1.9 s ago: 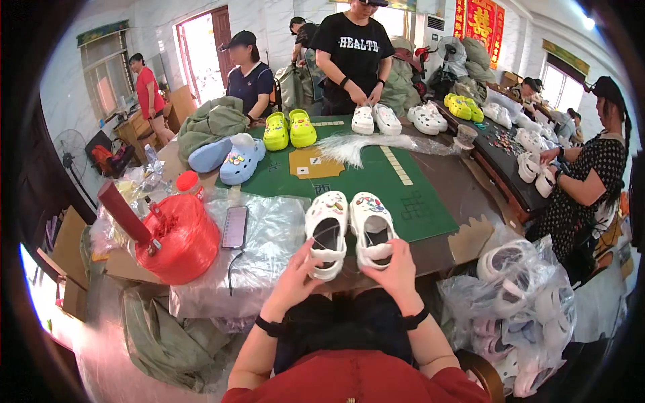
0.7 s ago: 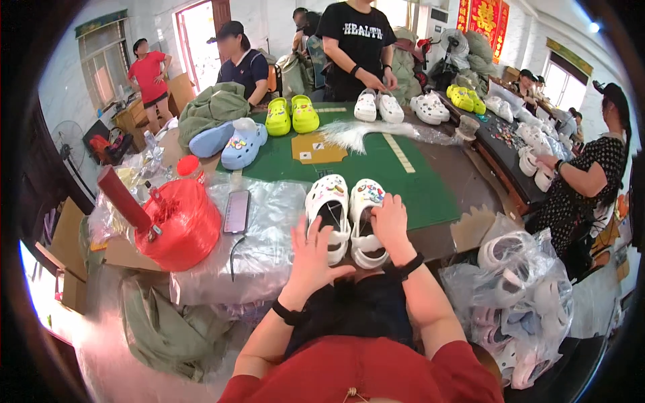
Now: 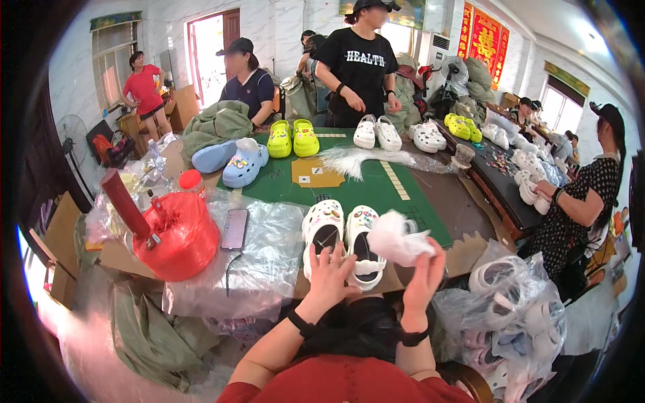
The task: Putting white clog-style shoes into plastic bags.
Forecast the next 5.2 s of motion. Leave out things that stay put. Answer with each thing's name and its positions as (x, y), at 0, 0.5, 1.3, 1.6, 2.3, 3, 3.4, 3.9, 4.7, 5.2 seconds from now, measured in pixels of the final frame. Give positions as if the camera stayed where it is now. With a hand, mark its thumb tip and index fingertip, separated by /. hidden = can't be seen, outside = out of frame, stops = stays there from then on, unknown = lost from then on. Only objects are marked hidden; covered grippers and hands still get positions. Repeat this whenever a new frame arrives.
clear plastic bag with printed label: (399, 240) (384, 258) (347, 278) (340, 273) (335, 271) (324, 284) (340, 287) (349, 253) (337, 248) (340, 243)
left hand: (357, 290)/(355, 256) (334, 305)/(339, 256) (336, 292)/(326, 265) (321, 286)/(318, 266) (294, 282)/(287, 252) (275, 256)/(276, 245) (295, 270)/(294, 249) (249, 219)/(263, 206) (295, 259)/(292, 245) (312, 295)/(300, 252)
right hand: (425, 253)/(426, 239) (384, 294)/(394, 296) (348, 305)/(355, 287) (380, 283)/(382, 276) (398, 292)/(390, 285) (409, 276)/(418, 246) (380, 265)/(384, 259) (419, 240)/(414, 231) (386, 259)/(391, 255) (388, 250)/(390, 246)

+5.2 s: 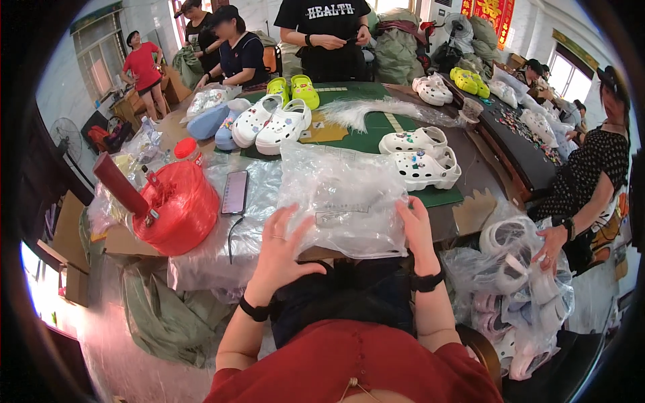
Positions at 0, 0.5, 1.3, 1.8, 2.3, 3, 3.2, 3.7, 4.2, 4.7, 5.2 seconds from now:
white clog with charms (left foot): (318, 185) (318, 185) (342, 222) (438, 225) (443, 222) (433, 225) (433, 223) (426, 222) (343, 262) (353, 254) (357, 252)
white clog with charms (right foot): (368, 191) (368, 191) (387, 208) (460, 220) (460, 218) (454, 222) (454, 224) (450, 223) (378, 232) (389, 233) (396, 234)
clear plastic bag with printed label: (344, 199) (314, 136) (339, 169) (367, 190) (336, 151) (330, 193) (332, 191) (332, 194) (335, 179) (331, 177) (336, 173)
left hand: (317, 256)/(301, 211) (277, 182)/(276, 170) (312, 190)/(310, 179) (313, 203)/(318, 200) (320, 199)/(321, 192) (321, 228)/(322, 224) (319, 233)/(324, 228) (326, 245)/(319, 199) (322, 224)/(326, 203) (307, 209)/(303, 198) (301, 209)/(298, 200)
right hand: (396, 205)/(397, 202) (376, 204)/(383, 198) (351, 254)/(370, 233) (450, 268)/(463, 246) (445, 261)/(457, 240) (435, 264)/(449, 246) (435, 264)/(448, 244) (431, 278)/(444, 251) (401, 318)/(402, 287) (399, 308)/(402, 280) (390, 309)/(402, 281)

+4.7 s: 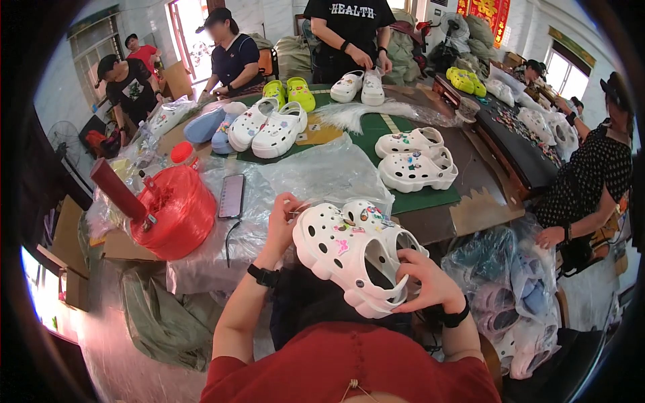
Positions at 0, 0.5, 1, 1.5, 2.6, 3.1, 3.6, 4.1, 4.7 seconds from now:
white clog with charms (left foot): (349, 258) (351, 255) (356, 251) (345, 240) (317, 225) (314, 223) (312, 218) (309, 208) (309, 207)
white clog with charms (right foot): (386, 236) (392, 236) (397, 237) (386, 226) (360, 223) (358, 227) (356, 229) (351, 229) (354, 222)
clear plastic bag with printed label: (329, 179) (334, 175) (339, 177) (323, 176) (306, 176) (307, 177) (317, 180) (330, 185) (330, 184)
left hand: (305, 211)/(301, 200) (298, 212)/(296, 203) (306, 224)/(306, 217) (315, 231)/(316, 221) (312, 249)/(303, 219) (336, 284)/(315, 223) (330, 271)/(292, 220) (324, 248)/(295, 210) (341, 264)/(305, 220)
right hand: (398, 310)/(401, 282) (389, 311)/(400, 283) (382, 303)/(396, 277) (358, 292)/(374, 268) (359, 263)/(370, 223) (374, 243)/(374, 192) (371, 242)/(376, 204) (371, 214)/(383, 216) (376, 207)/(380, 214)

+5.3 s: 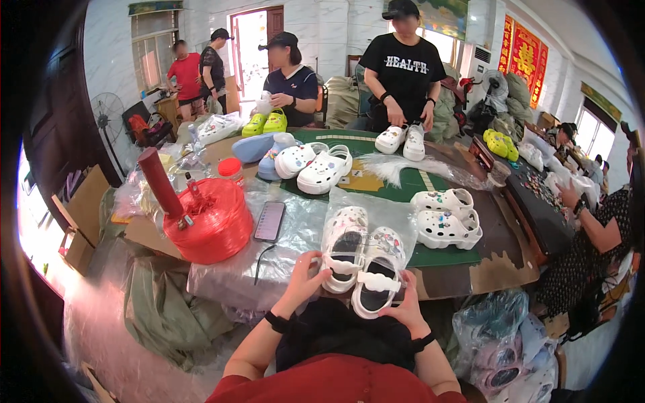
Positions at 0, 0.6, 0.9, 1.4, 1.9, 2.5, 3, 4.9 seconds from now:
white clog with charms (right foot): (379, 272) (386, 268) (399, 266) (388, 266) (390, 266) (387, 260) (390, 246) (393, 245)
clear plastic bag with printed label: (369, 232) (371, 234) (372, 238) (371, 239) (367, 241) (366, 246) (367, 245) (374, 248)
left hand: (328, 271)/(320, 253) (326, 265)/(322, 255) (337, 259)/(333, 254) (316, 263)/(317, 251) (317, 260)/(319, 255) (343, 308)/(327, 260) (343, 267)/(324, 246) (326, 310)/(320, 266)
right hand: (374, 314)/(401, 271) (379, 320)/(406, 275) (391, 316)/(420, 274) (378, 315)/(407, 276) (379, 315)/(414, 274) (382, 305)/(406, 277) (398, 281)/(408, 275) (333, 291)/(347, 259)

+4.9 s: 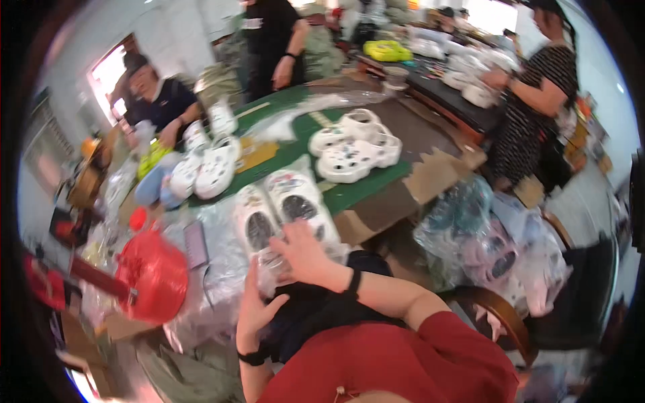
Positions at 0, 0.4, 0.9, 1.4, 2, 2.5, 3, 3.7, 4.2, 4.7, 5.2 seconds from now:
white clog with charms (left foot): (258, 224) (275, 215) (503, 172) (514, 213) (506, 224) stops
white clog with charms (right foot): (300, 208) (327, 202) (531, 194) (534, 238) (525, 247) stops
clear plastic bag with printed label: (284, 220) (302, 213) (516, 181) (526, 224) (517, 233) stops
white clog with charms (left foot, second pair): (358, 158) (358, 158) (358, 158) (358, 158) (363, 158) (306, 207) (288, 221) (268, 226) (265, 229) stops
white clog with charms (right foot, second pair): (345, 131) (345, 131) (345, 131) (345, 131) (345, 131) (345, 131) (346, 161) (304, 210) (252, 220) stops
clear plastic bag (second): hidden hidden hidden hidden hidden hidden hidden hidden (264, 211) (262, 224) (340, 221)
left hand: (285, 298)/(255, 261) (292, 308)/(263, 262) (276, 298)/(268, 268) (275, 295)/(268, 272) (290, 295)/(282, 275) (315, 285)/(283, 240) (330, 262)/(295, 228) (272, 248)/(253, 230) (273, 255)/(253, 234) (271, 252)/(253, 234) (285, 254)/(257, 231)
right hand: (281, 277)/(273, 241) (306, 279)/(301, 248) (482, 207)/(506, 188) (486, 241)/(510, 225) (390, 161)/(394, 135) (309, 226)/(310, 193) (361, 196)/(368, 160) (336, 229)/(344, 217) (323, 218)/(325, 198) (265, 225)/(272, 218) (379, 183)/(382, 170)

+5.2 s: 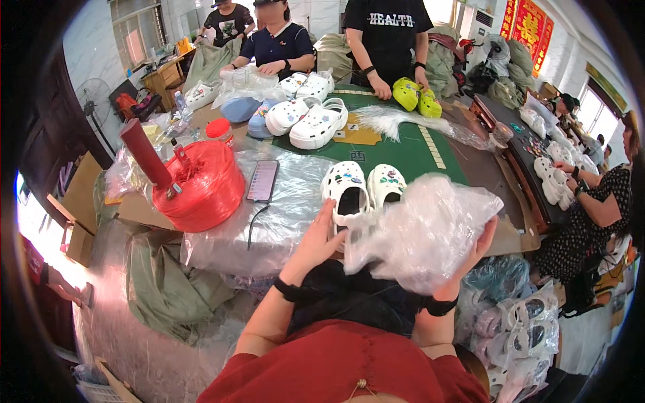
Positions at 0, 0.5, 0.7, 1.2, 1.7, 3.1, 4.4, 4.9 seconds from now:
white clog with charms (left foot, second pair): (346, 199) (365, 200) (365, 200) (365, 200) (365, 200) (365, 200) (455, 209) (441, 217)
white clog with charms (right foot, second pair): (387, 189) (387, 189) (387, 189) (387, 189) (387, 189) (387, 189) (490, 220) (483, 226)
clear plastic bag (second): (423, 232) (395, 226) (378, 236) (352, 214) (458, 180) (369, 175) (365, 179) (369, 186)
left hand: (346, 234)/(332, 201) (386, 288)/(376, 232) (339, 236)/(332, 207) (276, 168)/(284, 170) (341, 197)/(340, 171) (341, 216)/(344, 191) (352, 203)/(355, 196) (342, 222)/(353, 219)
right hand: (472, 217)/(478, 208) (415, 220)/(418, 202) (409, 224)/(414, 208) (436, 233)/(435, 218) (467, 208)/(471, 201) (427, 170)/(422, 166) (445, 246)/(466, 247) (454, 223)/(482, 210)

